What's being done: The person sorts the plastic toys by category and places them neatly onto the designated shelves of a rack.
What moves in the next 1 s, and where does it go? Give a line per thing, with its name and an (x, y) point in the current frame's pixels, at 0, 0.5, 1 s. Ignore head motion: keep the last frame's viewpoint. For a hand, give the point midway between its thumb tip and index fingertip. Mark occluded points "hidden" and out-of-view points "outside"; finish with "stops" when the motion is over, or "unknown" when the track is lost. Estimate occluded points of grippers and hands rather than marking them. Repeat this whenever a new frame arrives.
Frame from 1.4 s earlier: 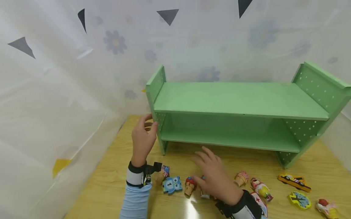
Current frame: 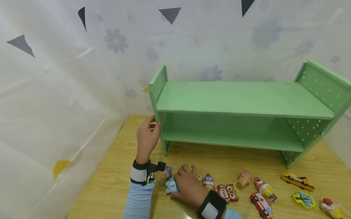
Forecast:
right hand: (173, 187) (171, 188) (172, 179)

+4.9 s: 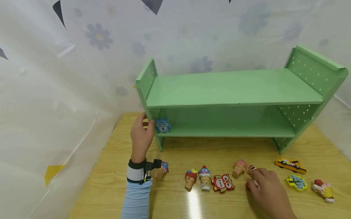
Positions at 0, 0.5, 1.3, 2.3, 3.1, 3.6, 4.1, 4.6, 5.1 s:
red owl toy: (223, 183) (218, 182) (216, 182) (190, 132) (179, 125) stops
right hand: (248, 177) (221, 179) (215, 177) (188, 130) (177, 121) (177, 122) (189, 120) (224, 133) (262, 150)

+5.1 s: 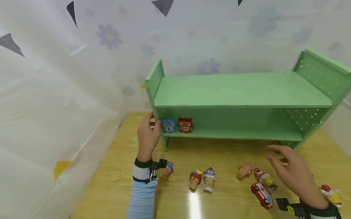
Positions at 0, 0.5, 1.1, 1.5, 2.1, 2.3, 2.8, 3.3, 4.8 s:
orange toy tow truck: (284, 162) (284, 162) (295, 168) (293, 167) (293, 170) (293, 170) (279, 161) (240, 143) (205, 131)
right hand: (268, 152) (303, 160) (299, 166) (298, 167) (297, 171) (295, 171) (281, 162) (242, 141) (211, 125)

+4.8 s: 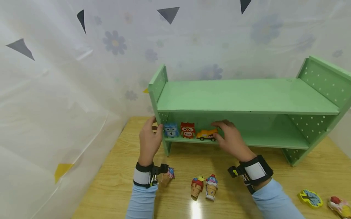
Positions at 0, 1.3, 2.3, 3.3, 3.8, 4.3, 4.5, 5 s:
red and white toy ambulance: (267, 206) (267, 206) (266, 203) (267, 205) (268, 202) (257, 155) (248, 142) (234, 134)
right hand: (214, 130) (274, 199) (267, 205) (265, 206) (266, 200) (256, 156) (247, 142) (233, 131)

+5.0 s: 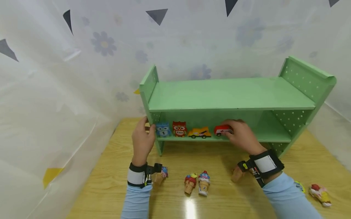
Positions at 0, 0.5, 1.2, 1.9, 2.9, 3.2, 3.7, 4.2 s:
yellow and blue tree toy: (300, 187) (300, 187) (300, 187) (300, 187) (292, 184) (290, 184) (284, 180) (267, 144)
right hand: (223, 128) (219, 130) (240, 132) (317, 160) unknown

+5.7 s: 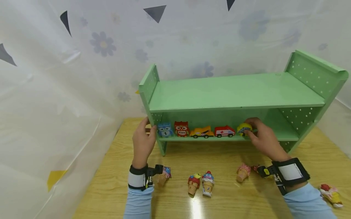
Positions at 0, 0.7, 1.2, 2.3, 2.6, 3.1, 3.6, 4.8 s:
pink ice cream cone toy: (243, 173) (243, 173) (243, 173) (243, 173) (243, 173) (242, 174) (239, 175) (229, 158)
right hand: (247, 126) (250, 125) (273, 130) (259, 163) (250, 165) (246, 168) (239, 170) (229, 156)

